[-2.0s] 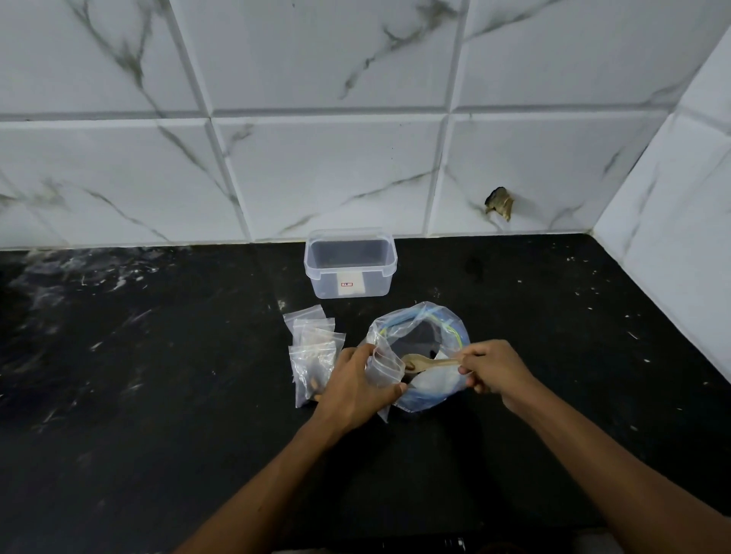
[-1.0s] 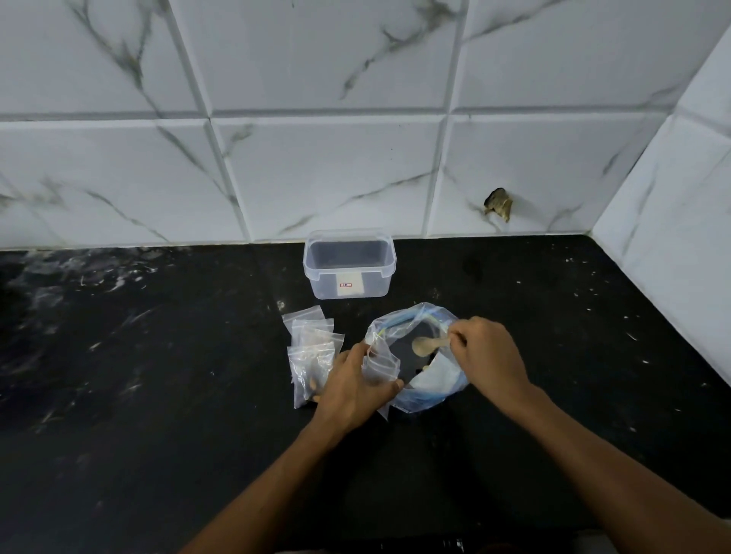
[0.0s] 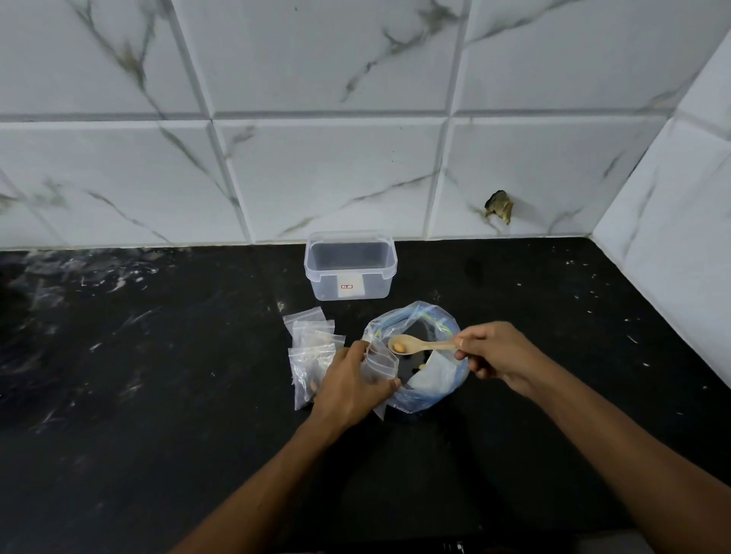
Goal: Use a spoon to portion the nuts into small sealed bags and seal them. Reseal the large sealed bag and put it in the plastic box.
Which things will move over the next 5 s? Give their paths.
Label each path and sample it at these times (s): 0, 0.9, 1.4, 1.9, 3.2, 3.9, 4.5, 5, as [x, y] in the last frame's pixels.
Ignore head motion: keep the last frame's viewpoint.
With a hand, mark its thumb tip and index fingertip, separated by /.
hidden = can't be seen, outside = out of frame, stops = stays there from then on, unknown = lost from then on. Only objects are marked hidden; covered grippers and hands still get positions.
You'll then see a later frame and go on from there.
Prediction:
wooden spoon: [427, 345] [426, 374] hidden hidden [413, 372] [414, 369] [415, 366] [435, 431]
small clear zip bag: [380, 367] [353, 367] [339, 364] [292, 400] [292, 406] [314, 403] stops
left hand: [396, 381]/[375, 348] [385, 374]/[358, 347] [387, 365]/[357, 337] [313, 354]/[320, 358] [292, 378]/[296, 382] [290, 372]/[286, 358] [307, 401]/[316, 400] [348, 394]/[357, 390]
right hand: [459, 342]/[449, 344] [443, 375]/[442, 382] [369, 356]/[370, 362] [339, 356]/[340, 358] [325, 378]/[327, 384] [395, 343]/[391, 347] [426, 368]/[427, 369] [460, 441]/[456, 433]

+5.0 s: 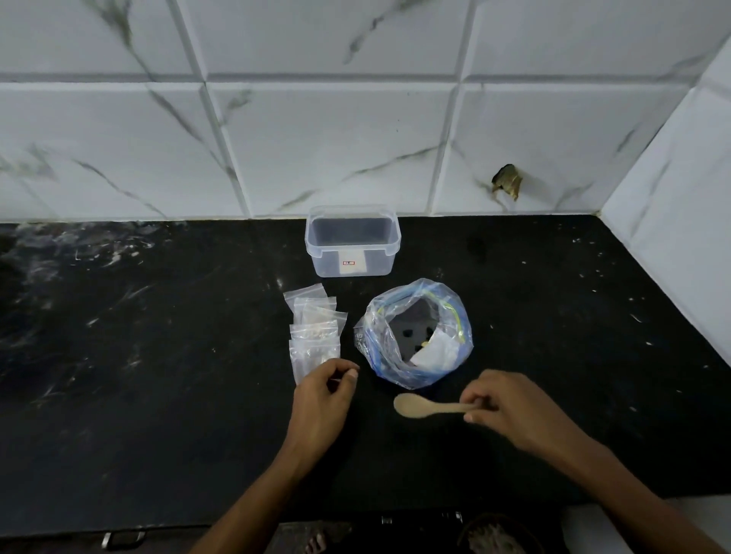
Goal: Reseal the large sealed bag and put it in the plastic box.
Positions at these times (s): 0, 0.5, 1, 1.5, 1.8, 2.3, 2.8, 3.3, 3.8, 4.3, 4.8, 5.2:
wooden spoon: [439, 408] [426, 435] [431, 442] stops
large zip bag with blue seal: [415, 332] [415, 332] [415, 332] [417, 339] [420, 337] [431, 334] [433, 327] [433, 332] [429, 329] [435, 330] [436, 321] [438, 325]
left hand: [351, 371]/[361, 367] [357, 383]/[366, 377] [356, 310]/[363, 309] [372, 302]/[369, 314] [380, 307]/[381, 317] [394, 316]/[388, 319] [374, 308]/[372, 310] [376, 305]/[379, 309] [363, 290]/[353, 294] [358, 308]/[352, 303] [365, 283]/[361, 287] [353, 293]/[360, 293]
right hand: [463, 417]/[459, 409] [443, 436]/[437, 427] [480, 337]/[472, 335] [456, 338]/[456, 341] [454, 329]/[452, 332] [472, 316]/[468, 319] [490, 310]/[488, 305] [482, 319]/[480, 312] [472, 304]/[486, 311] [512, 310]/[503, 304] [488, 281]/[486, 295] [496, 293]/[503, 295]

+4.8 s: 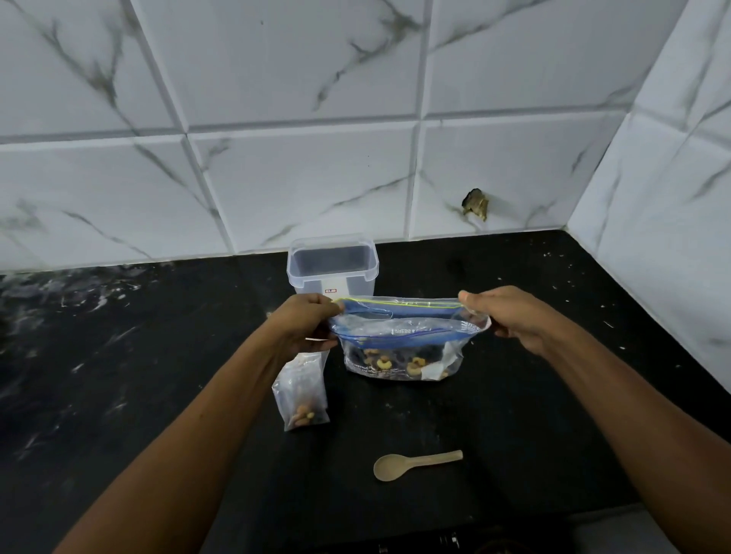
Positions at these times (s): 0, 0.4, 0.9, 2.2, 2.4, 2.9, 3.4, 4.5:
large zip bag with blue seal: [405, 339] [406, 343] [411, 345] [414, 340] [413, 341] [415, 342] [418, 341] [419, 348]
left hand: [343, 308]/[339, 313] [332, 319]/[339, 318] [344, 313]/[349, 313] [334, 311]/[333, 309] [352, 308]/[354, 313] [351, 305]/[347, 307] [352, 337]/[360, 314] [363, 317]/[348, 317]
right hand: [458, 298]/[458, 312] [466, 309]/[471, 310] [472, 319]/[463, 311] [481, 294]/[487, 292] [466, 298]/[476, 300] [468, 292]/[460, 294] [475, 286]/[472, 292] [478, 298]/[472, 308]

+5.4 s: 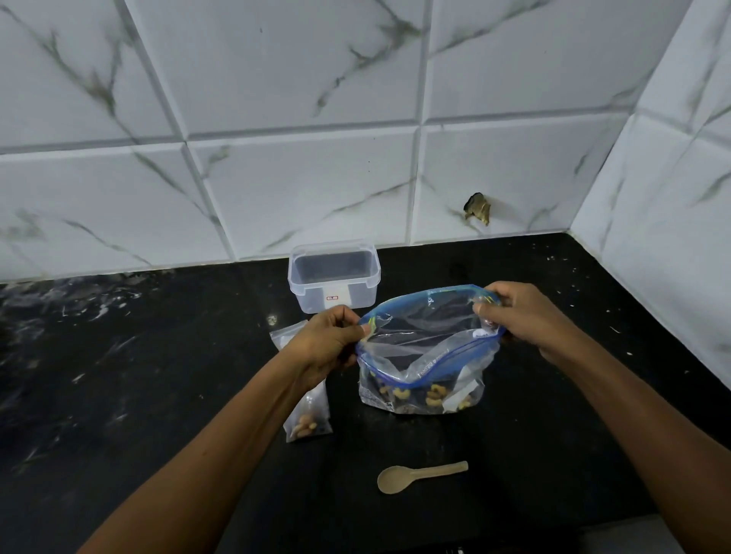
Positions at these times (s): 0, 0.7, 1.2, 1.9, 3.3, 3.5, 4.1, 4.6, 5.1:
large zip bag with blue seal: [425, 353] [420, 356] [420, 353] [413, 345] [436, 342] [435, 336] [433, 333] [420, 331] [409, 329]
left hand: [370, 329]/[362, 328] [357, 332]/[350, 321] [347, 321]/[342, 318] [345, 305]/[347, 316] [374, 301]/[381, 296] [377, 348]/[380, 336] [384, 338]/[384, 320] [370, 297]/[370, 285] [348, 267]/[346, 262]
right hand: [475, 306]/[470, 303] [492, 317]/[493, 313] [499, 314]/[491, 305] [476, 344]/[463, 308] [382, 282]/[387, 285] [388, 271]/[386, 275] [394, 261]/[391, 261] [433, 278]/[435, 278] [499, 296]/[501, 296]

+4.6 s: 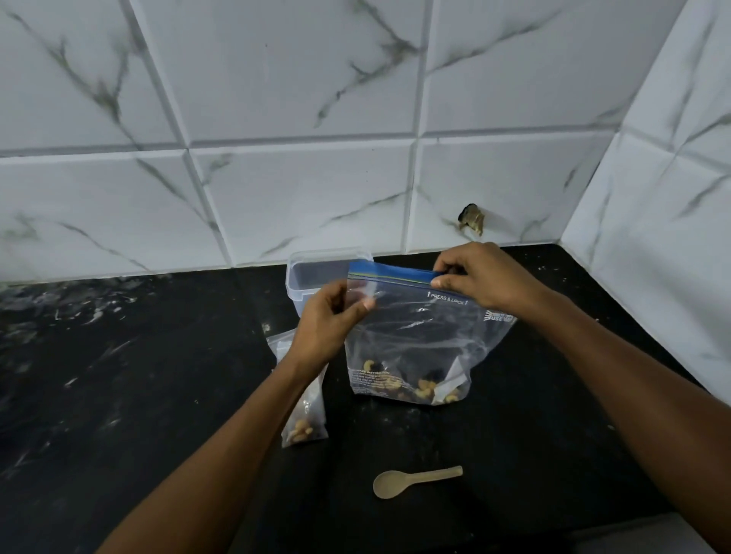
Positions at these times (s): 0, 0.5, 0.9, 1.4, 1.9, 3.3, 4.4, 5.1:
left hand: [369, 302]/[368, 291] [348, 272]/[345, 267] [477, 288]/[470, 283] [490, 270]/[483, 272] [476, 280]/[470, 265] [408, 269]/[413, 268] [351, 269]/[348, 269] [375, 271]/[382, 270]
right hand: [429, 284]/[432, 285] [493, 303]/[495, 303] [484, 301]/[481, 296] [446, 391]/[458, 393] [444, 355]/[444, 346] [470, 288]/[454, 264] [485, 277]/[486, 275] [417, 286]/[419, 278]

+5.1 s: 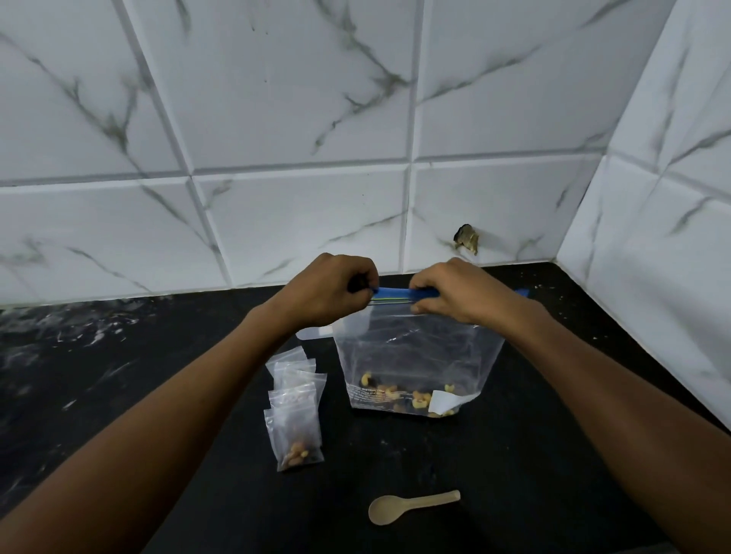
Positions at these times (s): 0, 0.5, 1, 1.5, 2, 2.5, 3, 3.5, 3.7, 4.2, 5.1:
large zip bag with blue seal: [416, 350] [411, 351] [411, 351] [410, 352] [407, 349] [408, 347] [400, 348] [407, 353] [406, 355] [407, 353] [402, 348]
left hand: [367, 292]/[374, 291] [390, 293]/[384, 294] [364, 295]/[360, 291] [356, 300]/[347, 298] [325, 293]/[323, 295] [328, 299]/[329, 299] [375, 295]/[371, 288] [427, 295]/[426, 294] [423, 297]/[423, 295] [424, 288]/[419, 293] [338, 296]/[338, 298]
right hand: [409, 307]/[411, 299] [389, 302]/[389, 294] [405, 305]/[414, 302] [438, 303]/[437, 300] [479, 298]/[476, 300] [487, 297]/[483, 297] [476, 297]/[474, 293] [454, 310]/[449, 301] [447, 305]/[446, 302] [442, 303]/[441, 298] [469, 303]/[468, 289]

